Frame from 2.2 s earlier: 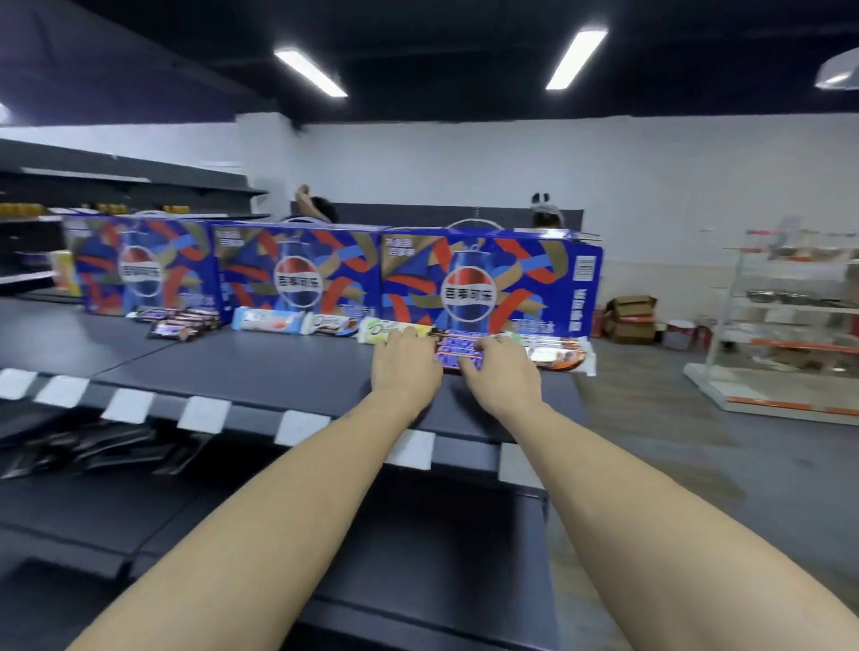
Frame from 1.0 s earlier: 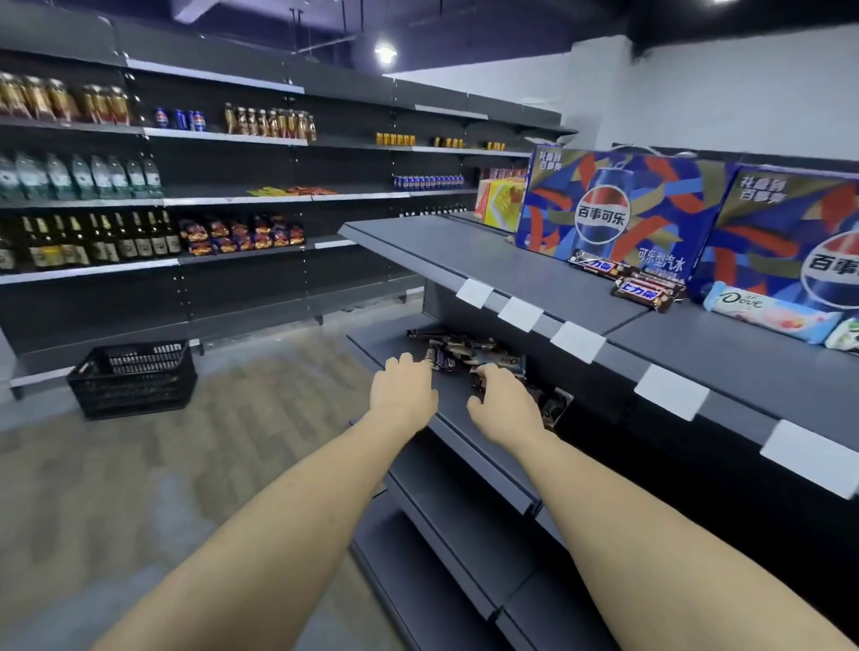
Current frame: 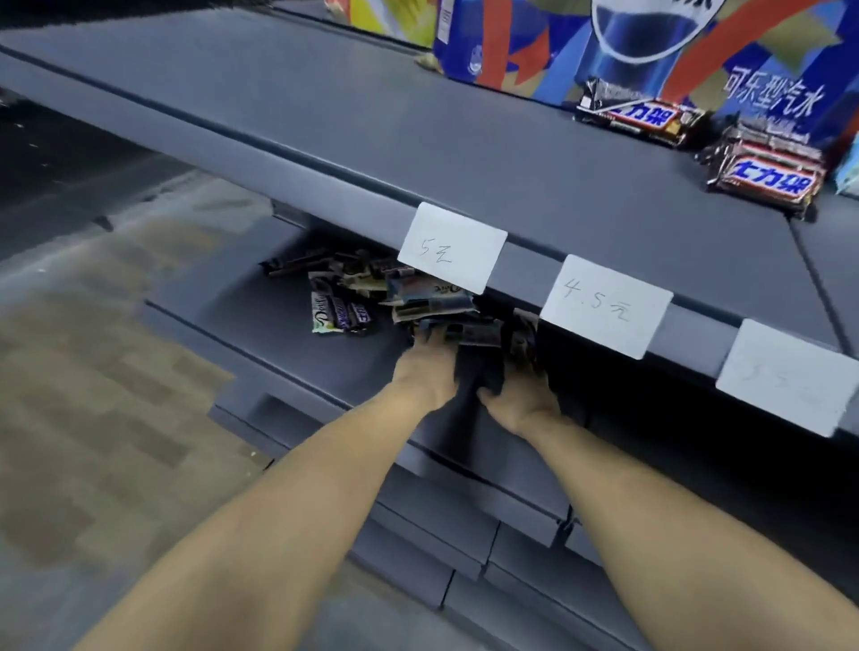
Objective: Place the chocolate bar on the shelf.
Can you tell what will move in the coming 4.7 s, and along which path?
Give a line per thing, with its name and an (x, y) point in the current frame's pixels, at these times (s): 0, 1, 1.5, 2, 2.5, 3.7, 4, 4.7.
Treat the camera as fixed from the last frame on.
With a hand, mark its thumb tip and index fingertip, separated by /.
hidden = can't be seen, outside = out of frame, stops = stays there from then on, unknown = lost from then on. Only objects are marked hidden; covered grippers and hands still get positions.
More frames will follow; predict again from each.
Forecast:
light blue Dove chocolate bar: (470, 332) (475, 360) (477, 367) (468, 375) (436, 400) (461, 394) (484, 425) outside
white Dove chocolate bar: (523, 338) (521, 361) (514, 386) (506, 399) (501, 392) (540, 426) (559, 449) outside
left hand: (454, 373)/(455, 335) (450, 356)/(454, 348) (450, 364)/(465, 347) (445, 376)/(452, 355) (448, 389)/(452, 358) (433, 394)/(442, 374) (451, 419)/(459, 398) outside/(715, 615)
right hand: (477, 388)/(502, 351) (492, 381)/(526, 371) (524, 391)/(523, 388) (509, 411)/(513, 381) (508, 417)/(524, 399) (548, 460)/(559, 438) (579, 494)/(583, 461) outside

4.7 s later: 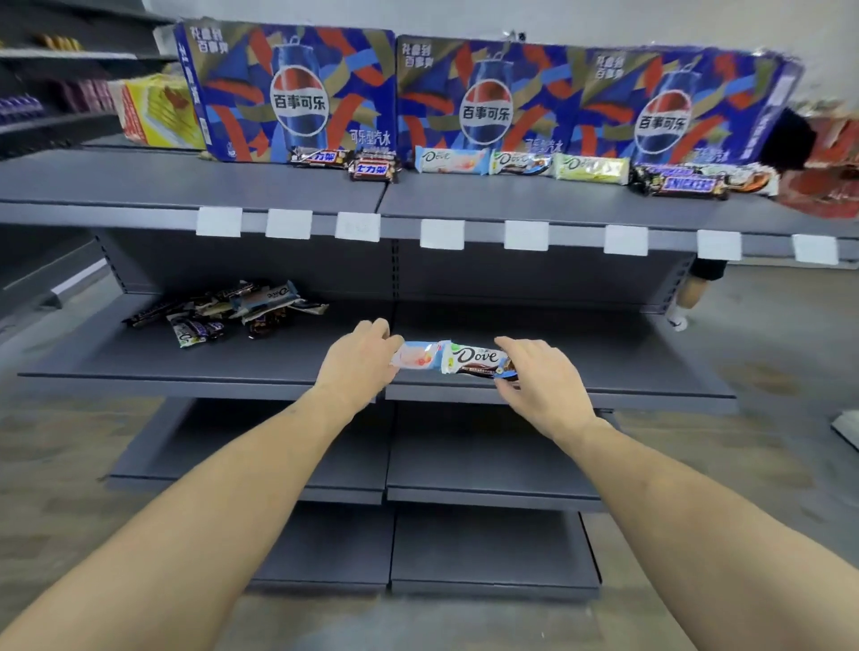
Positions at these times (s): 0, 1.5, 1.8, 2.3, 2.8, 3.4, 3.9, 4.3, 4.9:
light blue Dove chocolate bar: (419, 356) (475, 179) (466, 184) (471, 172) (465, 168) (464, 168) (471, 169) stops
white Dove chocolate bar: (478, 360) (550, 151) (526, 146) (538, 146) (564, 137) (535, 152) (518, 151) stops
left hand: (395, 358)/(397, 337) (451, 178)/(452, 155) (443, 173)/(440, 163) (438, 162)/(447, 149) (437, 163)/(445, 146) (438, 166)/(446, 144) (458, 162)/(464, 149) (461, 163)/(469, 147) (464, 162)/(472, 145)
right hand: (500, 377)/(498, 339) (574, 178)/(576, 143) (546, 166)/(546, 141) (559, 161)/(557, 140) (581, 154)/(586, 114) (556, 164)/(552, 147) (535, 169)/(533, 154) (534, 168)/(530, 149) (538, 169)/(537, 143)

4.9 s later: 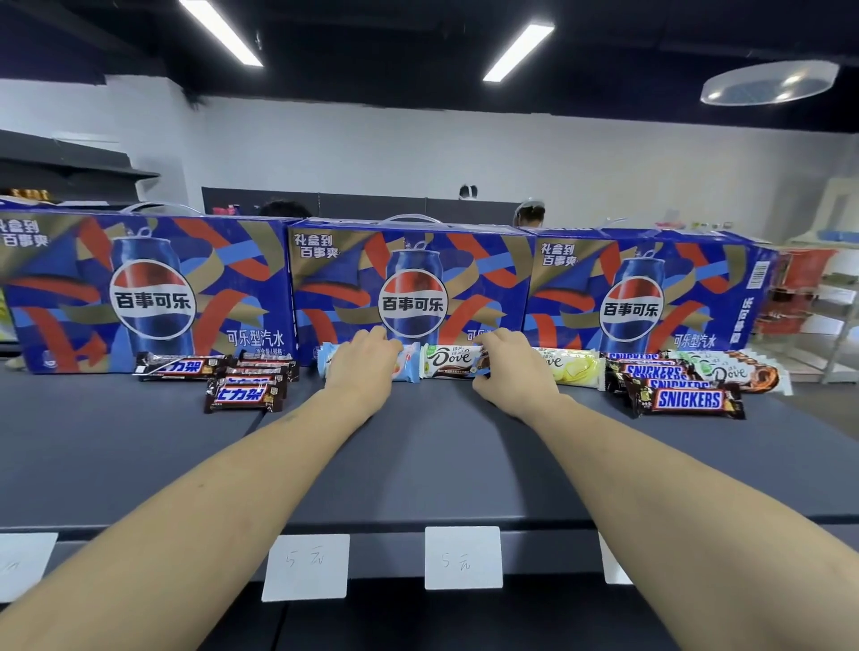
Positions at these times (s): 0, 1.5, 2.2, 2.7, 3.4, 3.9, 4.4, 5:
light blue Dove chocolate bar: (404, 362) (372, 361) stops
white Dove chocolate bar: (455, 361) (475, 360) stops
long Snickers bar: hidden hidden (49, 627) (49, 627) (41, 629) (50, 646) outside outside
left hand: (382, 367)/(394, 344) outside outside outside outside/(14, 629) outside/(6, 648) outside outside
right hand: (482, 374)/(478, 339) outside outside outside/(70, 640) outside outside/(69, 641) outside/(78, 636) outside

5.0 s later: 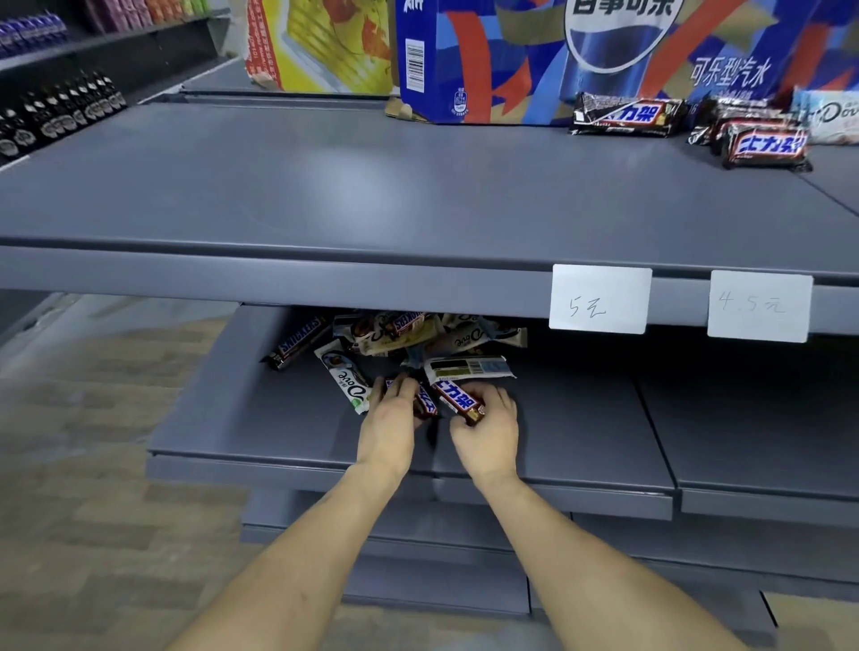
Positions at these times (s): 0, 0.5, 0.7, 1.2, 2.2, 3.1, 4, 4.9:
small Snickers bar: (424, 401) (430, 405) (435, 417) (440, 415) (436, 423) (417, 431) (415, 427) (655, 567)
long Snickers bar: (459, 399) (467, 399) (467, 403) (492, 406) (507, 420) (505, 425) (506, 431) (823, 584)
left hand: (413, 411)/(411, 384) (424, 421)/(416, 398) (436, 431)/(418, 410) (429, 420)/(431, 406) (439, 419)/(444, 409) (409, 451)/(420, 414) (426, 448)/(426, 416) (667, 590)/(664, 549)
right hand: (464, 420)/(461, 394) (471, 419)/(469, 386) (477, 428)/(472, 394) (512, 422)/(507, 395) (511, 439)/(516, 414) (510, 446)/(517, 421) (508, 450)/(520, 425) (833, 623)/(842, 571)

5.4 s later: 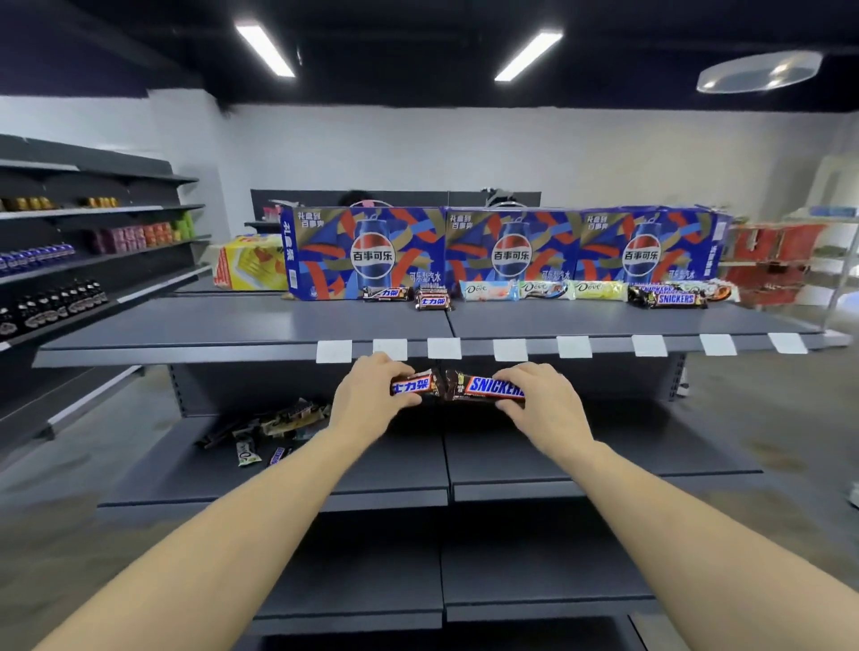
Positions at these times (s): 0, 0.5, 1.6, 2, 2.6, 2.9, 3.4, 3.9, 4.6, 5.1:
small Snickers bar: (413, 385) (430, 327) (438, 306) stops
long Snickers bar: (490, 388) (502, 322) (500, 290) (494, 292) (596, 299) (662, 303) (699, 297) (696, 293) (722, 293) hidden
left hand: (420, 390)/(412, 367) (429, 326)/(424, 307) (427, 309)/(429, 291) (425, 308)/(429, 284) (526, 308)/(523, 303) (573, 310)/(571, 309) (616, 295)/(615, 299) (622, 294)/(621, 296) (586, 308)/(576, 301) (460, 371)/(435, 354)
right hand: (498, 400)/(496, 374) (513, 337)/(509, 316) (508, 300)/(503, 285) (499, 304)/(497, 289) (600, 310)/(594, 296) (660, 313)/(655, 299) (694, 306)/(690, 292) (691, 303)/(683, 291) (614, 305)/(601, 296) (496, 336)/(481, 320)

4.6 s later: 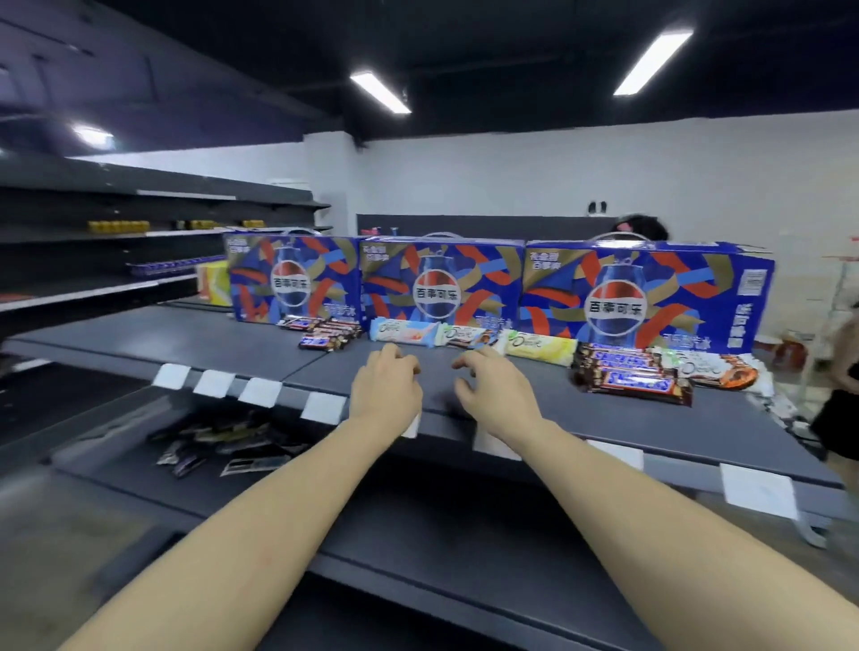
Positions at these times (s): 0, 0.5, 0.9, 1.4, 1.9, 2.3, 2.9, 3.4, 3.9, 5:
small Snickers bar: (189, 464) (189, 464) (189, 464) (189, 464) (189, 464) (196, 464) (192, 475) (193, 480) (195, 464) (174, 479)
white Dove chocolate bar: (255, 464) (255, 464) (255, 464) (255, 464) (255, 464) (240, 476) (240, 478) (247, 484) (251, 479) (230, 461)
left hand: (414, 374)/(416, 362) (191, 425)/(183, 400) (44, 465)/(38, 444) (92, 485)/(97, 472) (164, 479)/(171, 469) (187, 469)/(192, 454) (188, 471)/(193, 465) (183, 483)/(197, 468) (187, 455)/(200, 456) (170, 481)/(181, 472)
right hand: (460, 376)/(454, 361) (255, 393)/(256, 370) (128, 446)/(133, 422) (173, 489)/(185, 463) (233, 478)/(247, 457) (232, 478)/(243, 468) (232, 477)/(248, 469) (241, 488)/(261, 469) (243, 484)/(260, 469) (212, 469)/(235, 459)

